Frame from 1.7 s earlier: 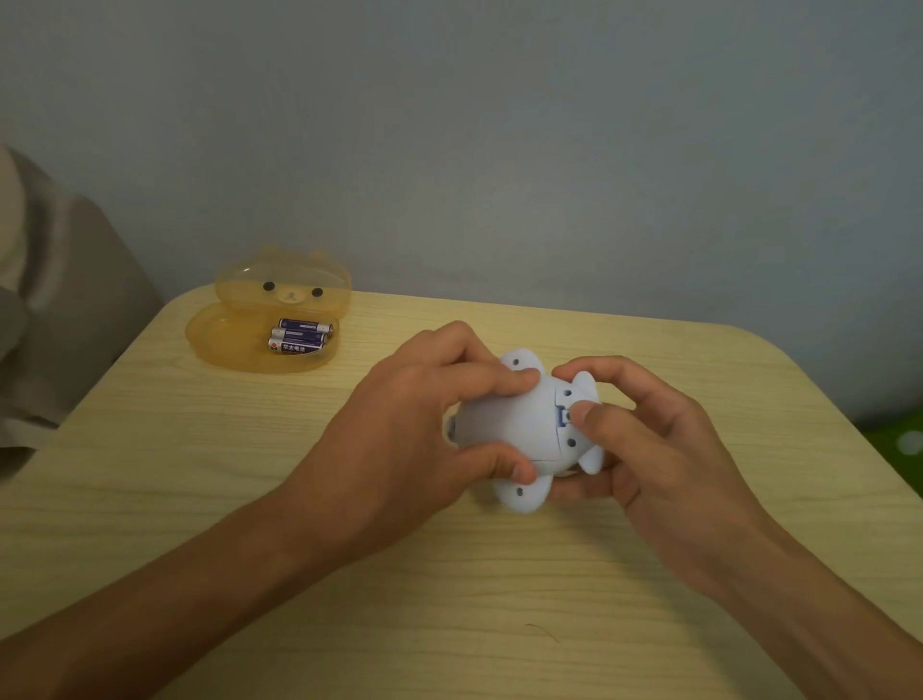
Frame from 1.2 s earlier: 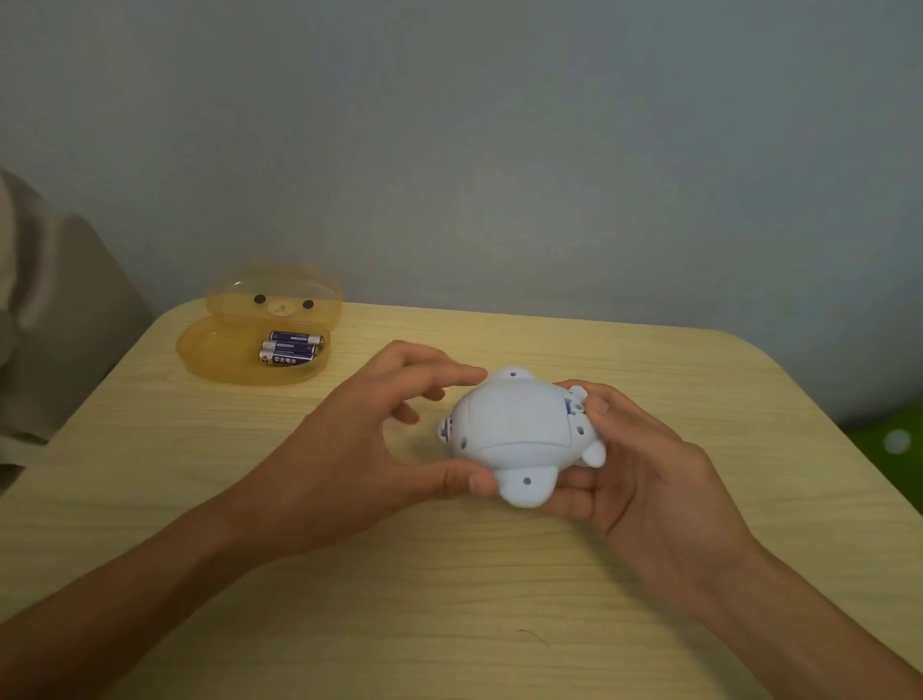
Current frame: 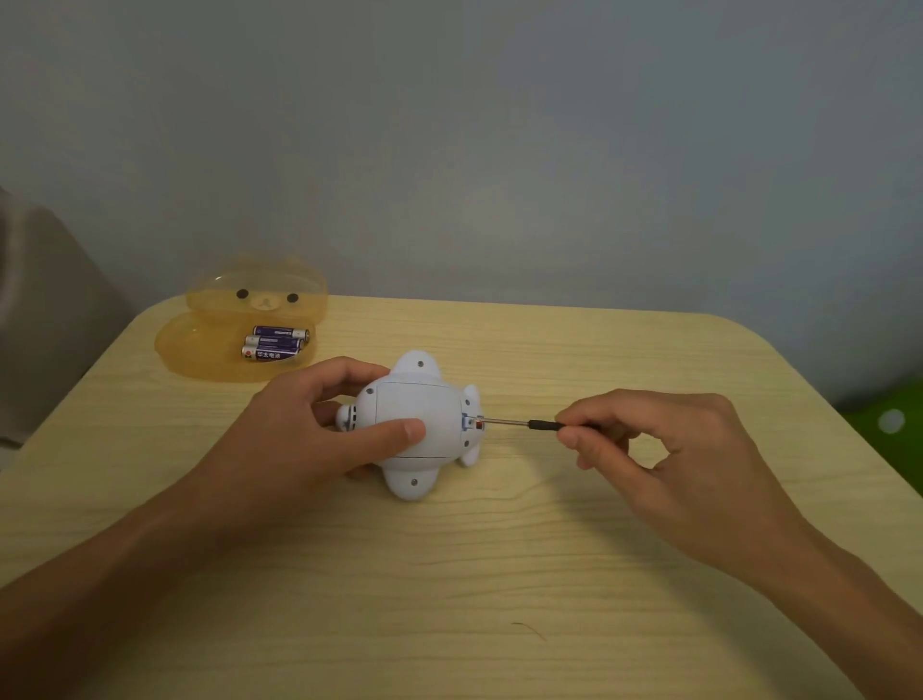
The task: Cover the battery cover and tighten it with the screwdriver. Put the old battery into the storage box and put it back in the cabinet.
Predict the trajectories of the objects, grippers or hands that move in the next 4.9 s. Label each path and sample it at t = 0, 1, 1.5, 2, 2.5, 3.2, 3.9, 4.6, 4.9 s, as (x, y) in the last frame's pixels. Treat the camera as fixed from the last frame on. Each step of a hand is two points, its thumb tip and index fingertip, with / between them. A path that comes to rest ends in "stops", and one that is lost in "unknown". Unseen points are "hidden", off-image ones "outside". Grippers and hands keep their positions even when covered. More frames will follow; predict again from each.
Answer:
white toy airplane: (412, 423) (414, 420) (414, 420) (437, 422) (455, 435) stops
small black-handled screwdriver: (539, 424) (518, 417) (523, 420) (582, 393) (569, 432) stops
translucent yellow bear storage box: (245, 326) (245, 326) (245, 326) (245, 326) (245, 326) (245, 326) (306, 327) (328, 350) (334, 353)
left hand: (413, 434)/(408, 384) (423, 440)/(400, 394) (436, 440)/(398, 392) (442, 436)/(429, 380) (459, 449)/(447, 383) (174, 272)/(159, 262) (220, 247)/(258, 292) (274, 318)/(285, 324) (320, 365)/(311, 306)
right hand: (569, 432)/(562, 432) (537, 420)/(535, 413) (542, 427)/(526, 396) (600, 392)/(593, 408) (584, 441)/(580, 438) (370, 327)/(387, 305) (379, 236)/(392, 293) (365, 326)/(381, 307) (371, 350)/(388, 313)

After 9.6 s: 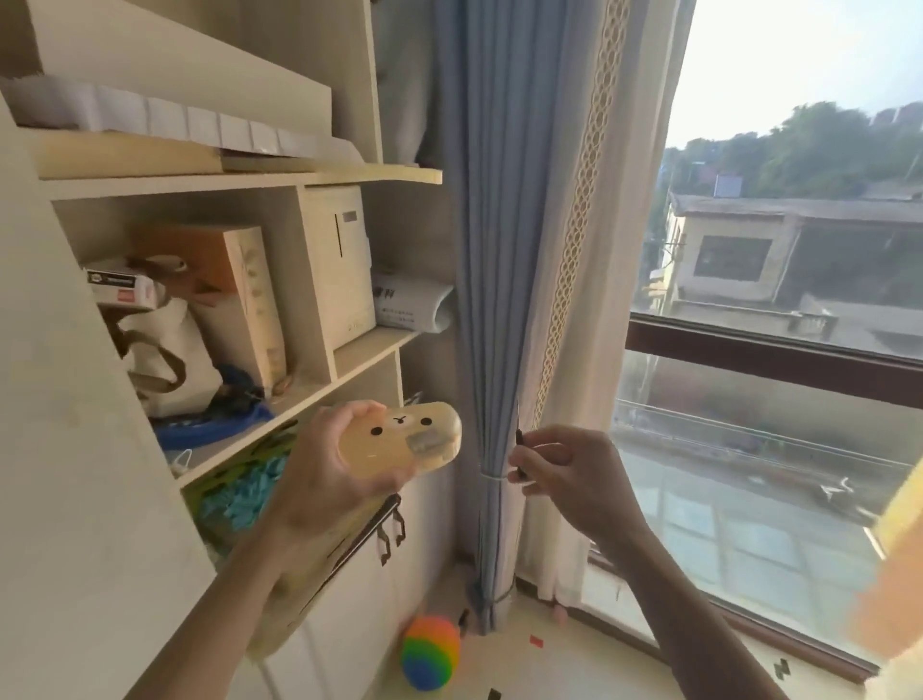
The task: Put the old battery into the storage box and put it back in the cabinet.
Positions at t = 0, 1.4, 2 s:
small black-handled screwdriver: (519, 436) (381, 336) (392, 327)
translucent yellow bear storage box: (401, 442) (354, 348) (361, 338)
left hand: (414, 476)/(386, 408) (363, 356)/(327, 340) (378, 349)/(351, 333)
right hand: (519, 452)/(518, 448) (389, 332)/(388, 335) (396, 330)/(391, 330)

